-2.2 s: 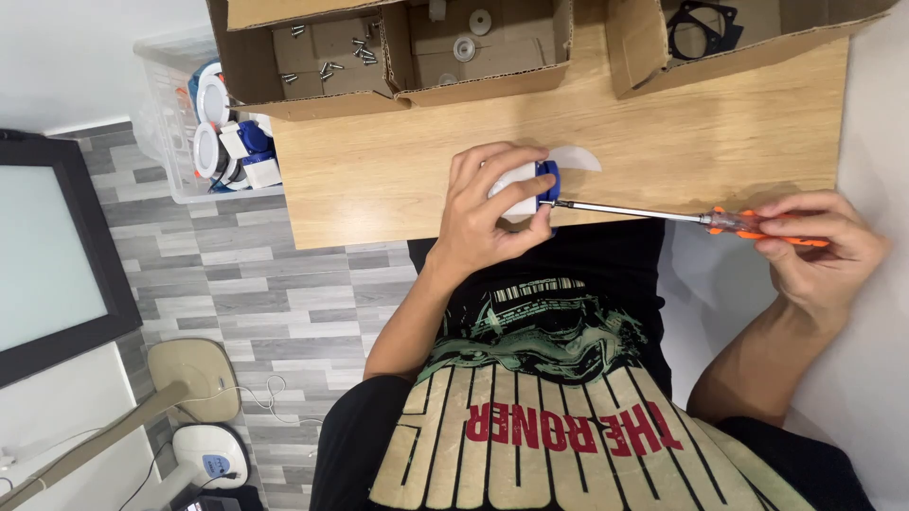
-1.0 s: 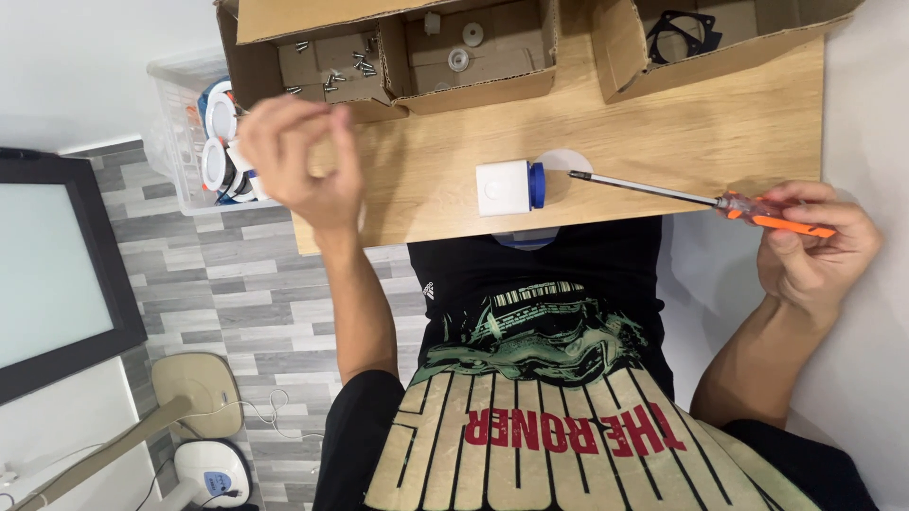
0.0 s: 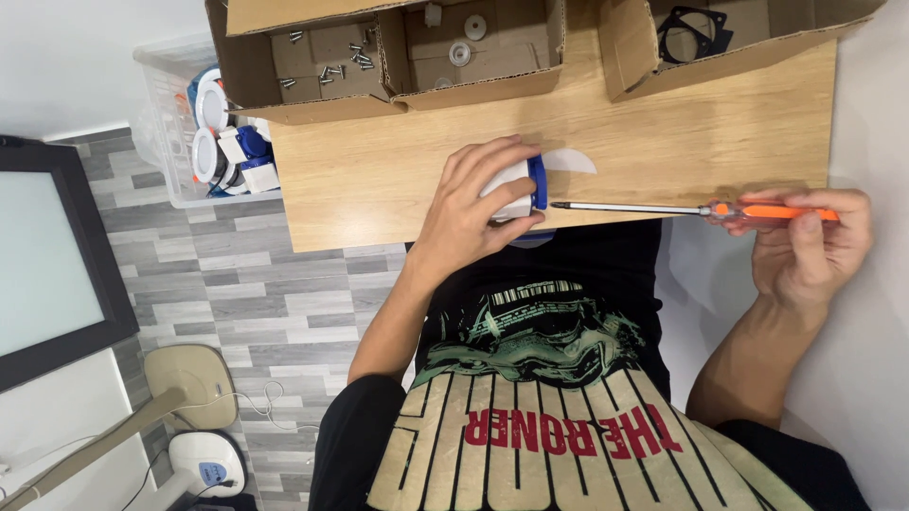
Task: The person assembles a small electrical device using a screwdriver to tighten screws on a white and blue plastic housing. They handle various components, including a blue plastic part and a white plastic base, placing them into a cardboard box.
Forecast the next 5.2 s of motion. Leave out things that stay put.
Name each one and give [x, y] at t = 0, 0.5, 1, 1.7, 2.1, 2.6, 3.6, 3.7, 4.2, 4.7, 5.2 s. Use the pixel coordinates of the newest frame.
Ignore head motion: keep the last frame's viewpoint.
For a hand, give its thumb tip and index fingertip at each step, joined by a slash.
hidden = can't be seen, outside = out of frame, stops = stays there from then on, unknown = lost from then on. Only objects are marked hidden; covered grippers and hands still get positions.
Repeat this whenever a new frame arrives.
orange-handled screwdriver: [703, 210] [685, 215] [683, 211] [676, 217] [668, 223] [674, 217] stops
right hand: [805, 211]/[798, 202] [786, 213]/[779, 204] [781, 202]/[771, 197] [725, 233]/[754, 218] [758, 197]/[720, 207] [724, 232]/[748, 218] [754, 203]/[733, 192] [741, 201]/[740, 197] [720, 235]/[751, 208] [726, 225]/[758, 213] [742, 198]/[746, 196]

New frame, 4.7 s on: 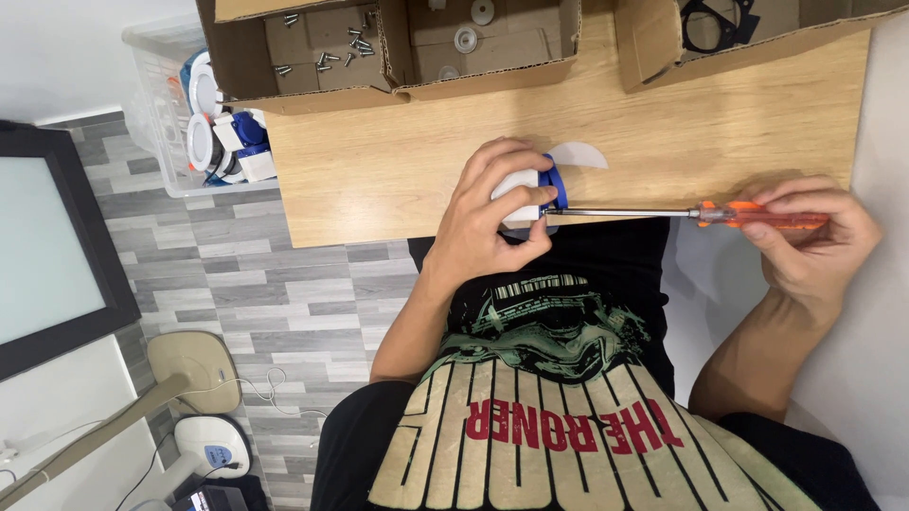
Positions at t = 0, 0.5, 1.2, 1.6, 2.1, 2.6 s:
orange-handled screwdriver: [692, 213] [688, 215] [689, 211] [696, 207] [715, 214] [739, 149]
left hand: [544, 212]/[551, 199] [540, 217]/[550, 200] [538, 215]/[549, 205] [542, 213]/[550, 204] [555, 205]/[555, 201] [386, 96]/[381, 95]
right hand: [741, 223]/[776, 210] [760, 194]/[763, 192] [775, 195]/[769, 187] [757, 217]/[770, 185] [786, 225]/[801, 212] [795, 162]/[817, 156]

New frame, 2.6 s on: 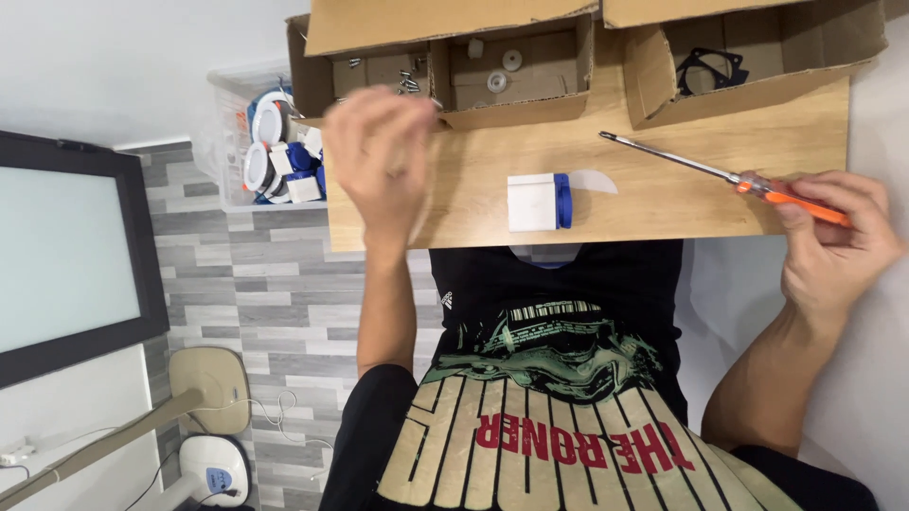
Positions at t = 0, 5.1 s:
orange-handled screwdriver: [733, 179] [697, 165]
left hand: [427, 111]/[423, 108] [563, 228]/[560, 179]
right hand: [784, 191]/[803, 187] outside

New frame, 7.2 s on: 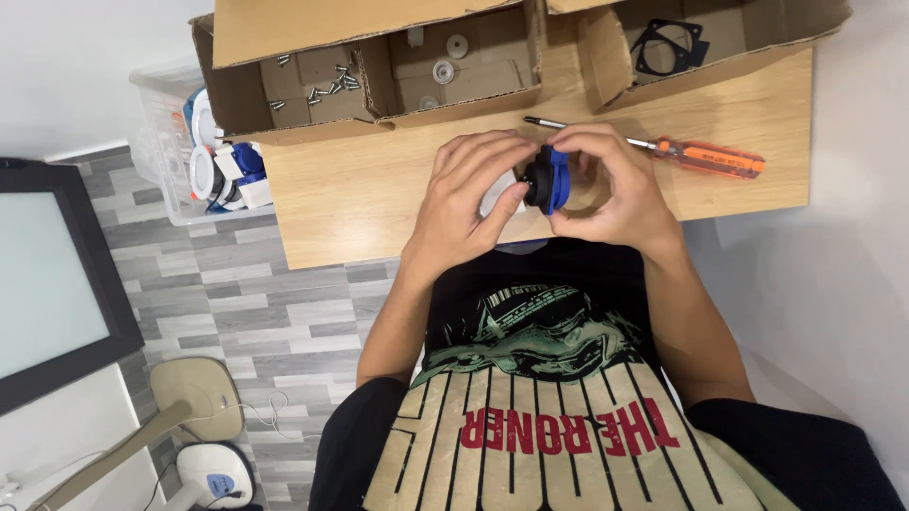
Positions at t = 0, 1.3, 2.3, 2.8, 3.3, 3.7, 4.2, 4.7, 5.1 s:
orange-handled screwdriver: [653, 146] [653, 146] [653, 146] [653, 146] [647, 141] [624, 191] [604, 217] [596, 224] [612, 224]
white plastic base: [500, 193] [496, 205] [449, 183] [407, 177] stops
blue socket with hinged lid: [550, 180] [567, 184] [563, 193] [531, 208] [501, 199] [490, 204] [498, 209] [504, 216] [497, 209]
black rubber gasket: [544, 180] [655, 48] stops
left hand: [522, 185]/[537, 149] [616, 68]/[642, 50] [476, 202]/[481, 201] [557, 234]/[532, 171] [521, 216]/[519, 173] [526, 209]/[506, 183] [517, 208]/[511, 191] [518, 211]/[515, 200] [511, 208]/[507, 194]
right hand: [536, 210]/[552, 147] [564, 214]/[583, 147] [549, 224]/[578, 153] [532, 236]/[556, 179] [611, 148]/[607, 134] [636, 189]/[608, 184] [596, 213]/[577, 211] [591, 225]/[563, 223] [598, 221]/[575, 218]

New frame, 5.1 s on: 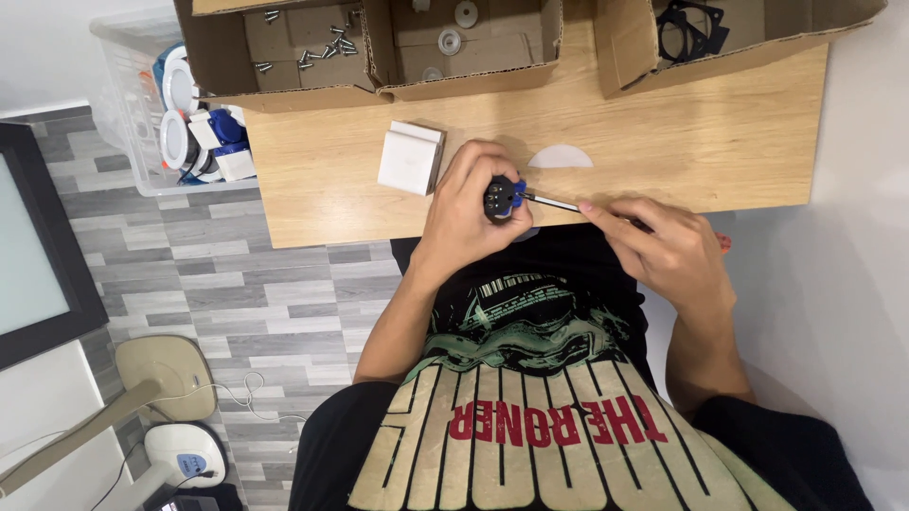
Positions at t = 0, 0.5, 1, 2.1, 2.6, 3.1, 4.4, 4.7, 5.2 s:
left hand: [517, 197]/[515, 182] [519, 202]/[519, 183] [520, 204]/[520, 185] [520, 200]/[516, 181] [521, 206]/[517, 182] [526, 206]/[521, 181] [533, 203]/[525, 182] stops
right hand: [605, 215]/[582, 210] [590, 214]/[568, 210] [600, 206]/[566, 204] [592, 216]/[567, 213] [595, 204]/[568, 212] [601, 212]/[577, 222] [602, 198]/[573, 204] stops

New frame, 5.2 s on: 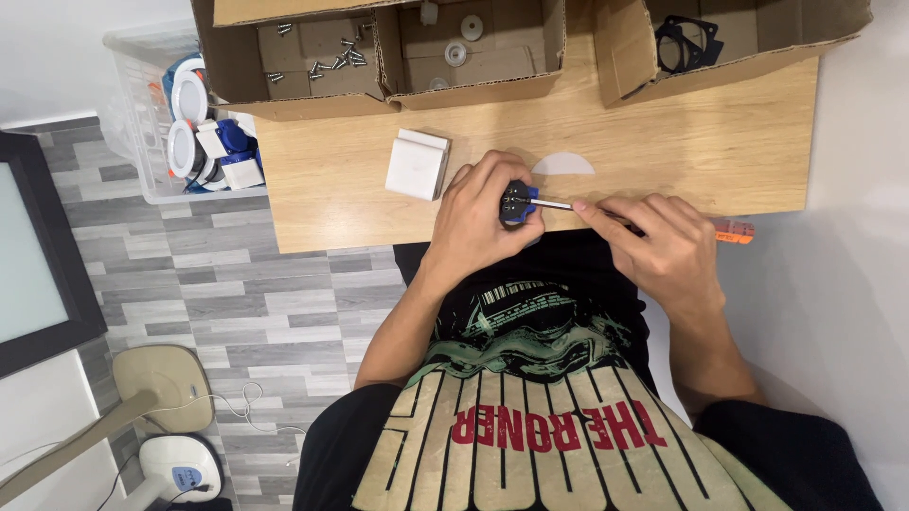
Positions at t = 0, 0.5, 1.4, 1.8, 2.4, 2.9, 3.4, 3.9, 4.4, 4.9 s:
orange-handled screwdriver: [629, 216] [631, 214] [638, 222] [666, 177] [709, 189] stops
blue socket with hinged lid: [517, 202] [518, 208] [516, 212] [500, 221] [597, 91] outside outside outside outside outside
left hand: [536, 207]/[528, 186] [534, 205]/[529, 188] [535, 209]/[527, 197] [529, 247]/[513, 202] [472, 52]/outside outside unknown
right hand: [610, 201]/[577, 206] [612, 199]/[584, 204] [605, 212]/[586, 214] [632, 160]/[603, 161] [648, 139]/[656, 132] [505, 174]/outside [576, 4]/outside [639, 101]/outside outside [510, 116]/outside

